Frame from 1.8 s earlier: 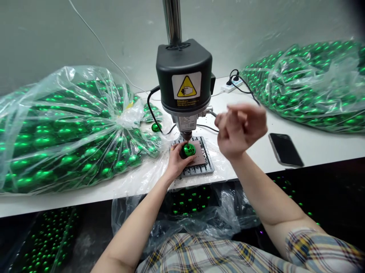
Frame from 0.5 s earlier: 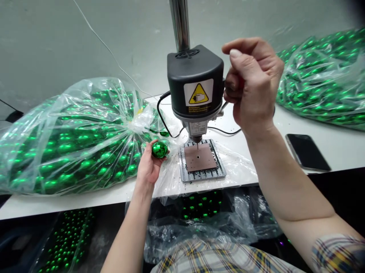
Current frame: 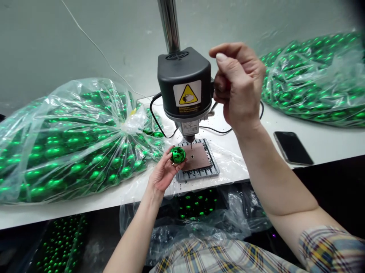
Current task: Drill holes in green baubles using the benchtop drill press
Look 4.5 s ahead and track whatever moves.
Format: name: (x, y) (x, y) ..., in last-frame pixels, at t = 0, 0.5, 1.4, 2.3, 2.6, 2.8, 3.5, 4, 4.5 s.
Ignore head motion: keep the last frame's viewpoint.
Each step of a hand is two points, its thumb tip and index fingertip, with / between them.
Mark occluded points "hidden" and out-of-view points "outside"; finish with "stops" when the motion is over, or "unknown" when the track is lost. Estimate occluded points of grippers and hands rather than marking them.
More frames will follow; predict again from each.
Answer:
shiny green bauble: (179, 155) (182, 158) (161, 171) (150, 182) (170, 172) (171, 171) (173, 175) (174, 179) (171, 182)
drill press lever with red knob: (217, 103) (217, 103) (214, 109) (213, 110) (213, 110) (212, 112) (213, 108) (215, 104) (215, 104)
left hand: (174, 153)/(175, 147) (178, 156)/(176, 149) (150, 165)/(166, 161) (158, 176)/(160, 176) (160, 172)/(162, 160) (156, 172)/(163, 161) (161, 173)/(164, 165) (169, 180)/(166, 168) (174, 188)/(164, 172)
right hand: (216, 50)/(211, 58) (216, 51)/(213, 59) (219, 67)/(216, 61) (222, 71)/(215, 65) (221, 70)/(216, 65) (222, 72)/(216, 68) (212, 66)/(211, 61) (215, 61)/(209, 59) (216, 61)/(210, 57)

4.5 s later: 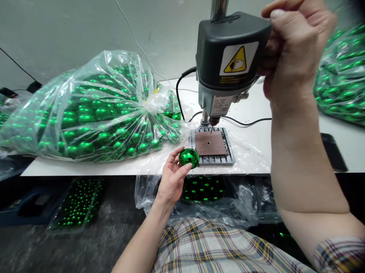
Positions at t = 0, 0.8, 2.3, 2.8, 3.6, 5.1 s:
shiny green bauble: (189, 159) (187, 161) (190, 203) outside outside hidden
drill press lever with red knob: (257, 78) (258, 77) (264, 62) (276, 48) stops
left hand: (192, 163)/(182, 149) (197, 174)/(173, 161) (173, 196)/(195, 195) (192, 262)/(213, 247) outside/(225, 259) unknown
right hand: (273, 22)/(269, 15) (272, 19)/(269, 14) outside outside outside unknown

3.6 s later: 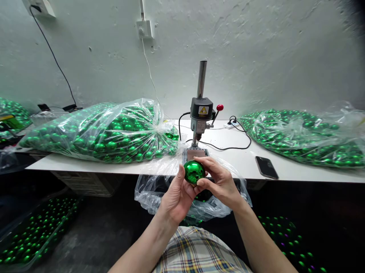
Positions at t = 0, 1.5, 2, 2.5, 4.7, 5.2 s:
shiny green bauble: (194, 172) hidden hidden (193, 156) hidden outside

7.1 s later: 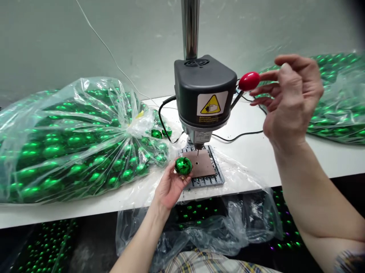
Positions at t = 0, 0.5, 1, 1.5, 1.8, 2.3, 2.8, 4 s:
shiny green bauble: (183, 166) (187, 171) (187, 174) (180, 164) (190, 158) (199, 160) (195, 159) (199, 162)
drill press lever with red knob: (242, 90) (242, 90) (242, 90) (242, 89) (239, 92) (238, 93) (235, 100) (235, 112)
left hand: (178, 161)/(182, 160) (180, 166)/(188, 161) (182, 167)/(186, 168) (184, 162)/(178, 154) (196, 161)/(189, 151) (205, 168)/(199, 154) (202, 164)/(193, 153) (203, 168)/(196, 158)
right hand: (279, 69)/(277, 60) (200, 173)/(199, 162) (192, 183)/(196, 168) (259, 50)/(249, 62) (244, 37)/(243, 68) (239, 39)/(248, 72) (234, 48)/(244, 73) (248, 58)/(260, 100)

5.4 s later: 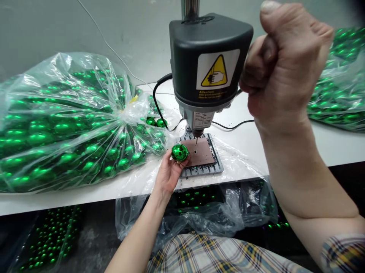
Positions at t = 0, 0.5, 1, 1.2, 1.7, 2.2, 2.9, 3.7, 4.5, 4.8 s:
shiny green bauble: (180, 152) (190, 145) (194, 150) stops
drill press lever with red knob: (240, 91) (241, 90) (241, 90) (242, 90) (242, 90) (242, 96) (242, 97) (243, 103) (239, 111) (236, 117)
left hand: (172, 148)/(178, 149) (194, 147)/(189, 138) (199, 156)/(192, 142) (200, 154)/(195, 141) (203, 154)/(197, 140) (202, 154)/(195, 140) stops
right hand: (265, 9)/(278, 61) (264, 6)/(280, 55) (268, 2)/(280, 57) (267, 2)/(279, 58) outside/(282, 55) (270, 26)/(283, 79) (268, 30)/(280, 77) (285, 55)/(270, 111) (260, 116)/(265, 140) (245, 131)/(261, 149)

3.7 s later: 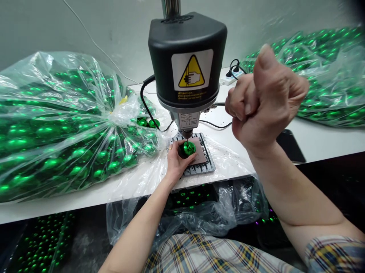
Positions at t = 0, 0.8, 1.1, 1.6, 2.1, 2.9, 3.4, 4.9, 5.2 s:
shiny green bauble: (189, 149) (189, 149) (188, 149) (187, 166) hidden hidden hidden hidden hidden
shiny green bauble: hidden hidden hidden hidden hidden (152, 142) (167, 145) (188, 149) (188, 149)
drill press lever with red knob: (223, 105) (222, 113) (221, 118) (227, 80) (220, 83) (222, 86) (223, 86) (224, 91) (221, 105)
left hand: (196, 154)/(185, 142) (195, 154)/(186, 142) (195, 154)/(186, 143) (197, 172)/(187, 160) (152, 147)/(156, 141) (145, 134)/(154, 132) (169, 146)/(162, 141) (194, 153)/(185, 143) (194, 153)/(186, 143)
right hand: (257, 58)/(249, 113) (240, 117)/(249, 140) (228, 133)/(246, 150) outside/(246, 47) (238, 3)/(245, 51) (242, 6)/(246, 52) (243, 3)/(249, 50) outside/(251, 62) (255, 67)/(254, 120)

